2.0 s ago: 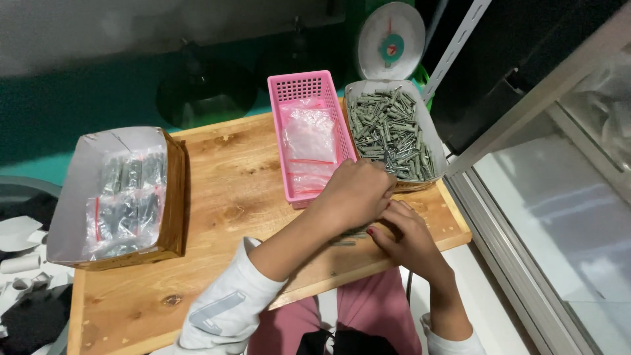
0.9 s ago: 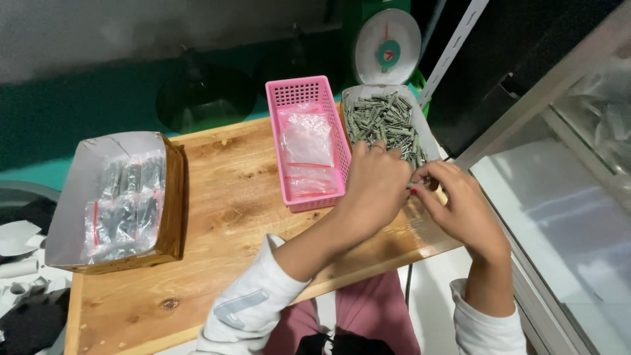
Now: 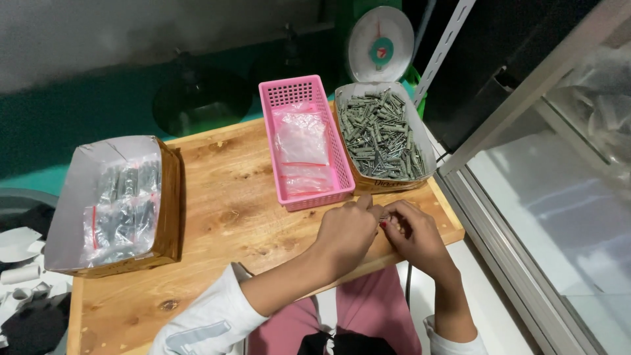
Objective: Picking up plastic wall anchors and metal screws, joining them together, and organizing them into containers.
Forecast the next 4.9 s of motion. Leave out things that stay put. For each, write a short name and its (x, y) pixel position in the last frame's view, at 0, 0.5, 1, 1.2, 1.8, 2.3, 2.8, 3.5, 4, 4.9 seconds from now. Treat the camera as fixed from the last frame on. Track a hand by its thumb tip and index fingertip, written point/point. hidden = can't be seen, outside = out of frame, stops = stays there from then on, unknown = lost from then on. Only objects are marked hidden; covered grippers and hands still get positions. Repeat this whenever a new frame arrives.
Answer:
gray plastic wall anchor: hidden (322, 243) (322, 248) (321, 251) (318, 252) (359, 222) (355, 233) (324, 244) (327, 248) (328, 251)
left hand: (370, 232)/(373, 218) (316, 257)/(323, 235) (322, 257)/(321, 246) (321, 259)/(321, 252) (320, 259)/(315, 235) (365, 230)/(358, 215) (361, 240)/(353, 226) (327, 249)/(319, 244) (338, 253)/(337, 237) (328, 254)/(337, 246)
right hand: (386, 224)/(382, 216) (329, 246)/(329, 230) (321, 269)/(321, 241) (319, 271)/(321, 247) (330, 277)/(330, 237) (412, 144)/(405, 141) (408, 147)/(411, 144) (365, 231)/(357, 233) (357, 241)/(352, 234) (344, 259)/(347, 238)

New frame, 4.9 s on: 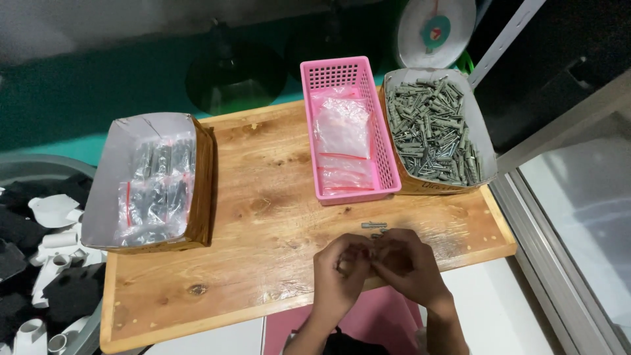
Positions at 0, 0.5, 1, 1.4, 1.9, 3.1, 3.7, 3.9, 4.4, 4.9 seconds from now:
gray plastic wall anchor: (363, 253) (366, 253) (370, 252) (361, 244) (369, 252) (365, 252) (387, 238) (378, 209) stops
silver metal screw: hidden hidden hidden hidden (388, 256) (388, 260) (405, 239) (395, 215) stops
left hand: (361, 257)/(373, 250) (372, 252)/(375, 246) (371, 253)/(375, 251) (362, 251)/(362, 244) (378, 260)/(374, 249) (373, 260)/(367, 251) (363, 249)/(354, 225) (375, 251)/(369, 222) (377, 255)/(378, 229) (367, 254)/(375, 238)
right hand: (376, 262)/(382, 239) (375, 263)/(375, 234) (376, 271)/(386, 242) (377, 262)/(380, 256) (408, 256)/(397, 261) (380, 266)/(380, 248) (424, 233)/(411, 240) (399, 217)/(392, 219) (405, 239)/(395, 229) (402, 249)/(395, 232)

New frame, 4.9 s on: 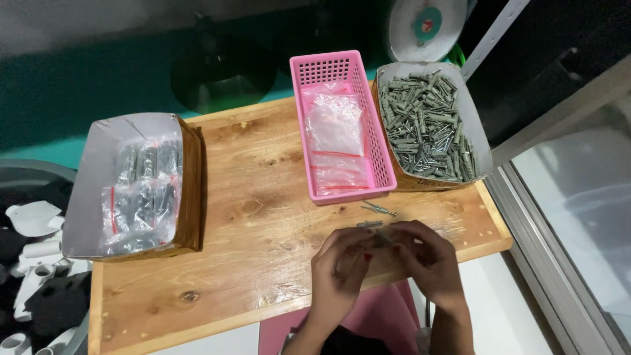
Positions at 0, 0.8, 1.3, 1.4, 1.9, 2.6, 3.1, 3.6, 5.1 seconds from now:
gray plastic wall anchor: (384, 238) (377, 254) (376, 256) (376, 255) (366, 248) (360, 248) (345, 238) (338, 240) (349, 253)
silver metal screw: hidden hidden hidden hidden hidden hidden (418, 210) (364, 246) (371, 254)
left hand: (364, 254)/(372, 237) (374, 260)/(377, 250) (376, 262)/(376, 258) (371, 264)/(375, 258) (373, 259)/(362, 254) (365, 256)/(362, 246) (349, 245)/(344, 229) (341, 241)/(333, 232) (363, 260)/(364, 251)
right hand: (399, 246)/(391, 229) (369, 276)/(377, 248) (369, 282)/(386, 253) (369, 281)/(387, 255) (465, 152)/(458, 145) (467, 137)/(455, 134) (432, 202)/(428, 204) (375, 248)/(373, 246) (382, 250)/(381, 262)

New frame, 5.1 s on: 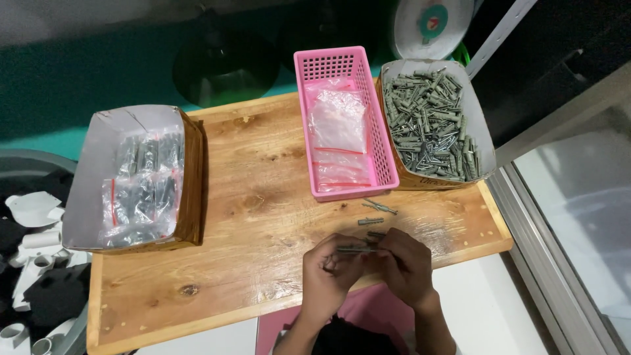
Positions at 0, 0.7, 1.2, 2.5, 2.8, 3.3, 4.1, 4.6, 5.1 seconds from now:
gray plastic wall anchor: (351, 248) (351, 253) (360, 259) (394, 221) stops
silver metal screw: (373, 250) (376, 256) (383, 260) (411, 228) stops
left hand: (364, 256)/(365, 247) (362, 259)/(365, 251) (369, 265)/(373, 256) (379, 255)/(379, 231) (374, 254)/(378, 241) (373, 250)/(378, 238) (377, 250)/(382, 239) (375, 250)/(383, 240) (372, 243)/(381, 238)
right hand: (384, 246)/(382, 258) (377, 262)/(369, 250) (400, 263)/(371, 254) (434, 219)/(425, 220) (489, 121)/(485, 121) (462, 139)/(448, 145) (452, 141)/(445, 138) (450, 143)/(448, 143) (469, 152)/(471, 143)

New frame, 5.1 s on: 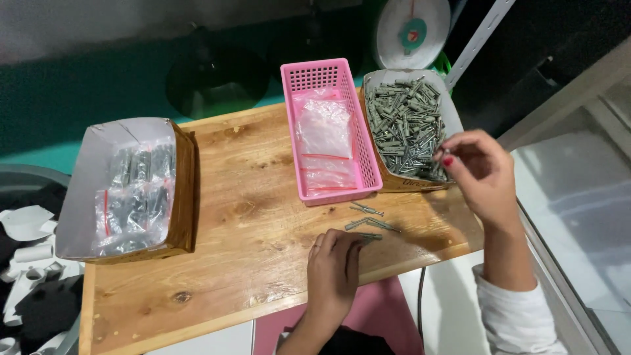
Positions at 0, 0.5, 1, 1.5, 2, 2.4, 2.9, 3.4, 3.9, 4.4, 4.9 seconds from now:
gray plastic wall anchor: (352, 247) (342, 251) (339, 252) (336, 254) (332, 255) (346, 254) (347, 252) (343, 253) stops
silver metal screw: (443, 153) (374, 245) (375, 251) (376, 257) (374, 249) (370, 253) (377, 250) (367, 251) (361, 255) (358, 262) (357, 260)
left hand: (356, 246)/(364, 240) (334, 244)/(348, 241) (345, 255)/(349, 250) (342, 256)/(346, 257) (326, 247)/(328, 249) (340, 259)/(336, 252) (348, 259)/(340, 253) (349, 260)/(349, 255) stops
right hand: (442, 156)/(443, 148) (348, 258)/(360, 235) (342, 276)/(350, 243) (344, 283)/(361, 243) (383, 246)/(375, 252) (376, 256)/(381, 251) (383, 253)/(394, 250) (373, 254)/(376, 246) (361, 261)/(360, 250) (363, 263)/(364, 274) (368, 262)/(373, 276)

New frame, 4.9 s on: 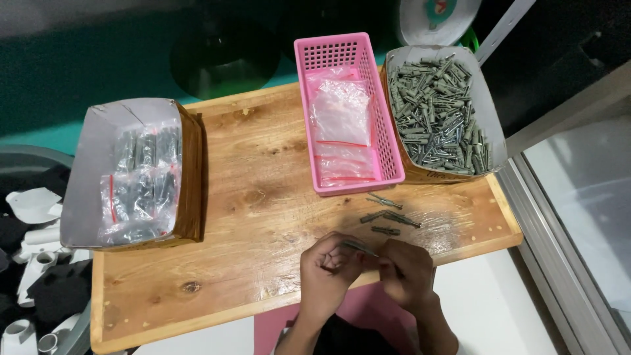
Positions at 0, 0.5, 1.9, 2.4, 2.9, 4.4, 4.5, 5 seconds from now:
gray plastic wall anchor: (357, 246) (354, 245) (411, 206) stops
gray plastic wall anchor: (385, 231) (385, 231) (385, 231) (388, 240) (387, 244) (387, 251) (385, 251) (373, 250)
silver metal screw: (375, 254) (373, 256) (428, 215) (421, 217) stops
silver metal screw: hidden hidden hidden hidden hidden (472, 111) (479, 122) (397, 238)
left hand: (362, 256)/(365, 250) (358, 257)/(359, 253) (383, 248)/(381, 226) (385, 246)/(387, 235) (376, 249)/(386, 248) (379, 255)/(392, 251) (374, 256)/(390, 252) (367, 255)/(374, 254)
right hand: (386, 256)/(391, 271) (367, 253)/(370, 261) (433, 220)/(429, 215) (462, 208)/(460, 196) (483, 126)/(472, 121) (479, 115)/(459, 100) (483, 125)/(474, 109) (398, 244)/(410, 232)

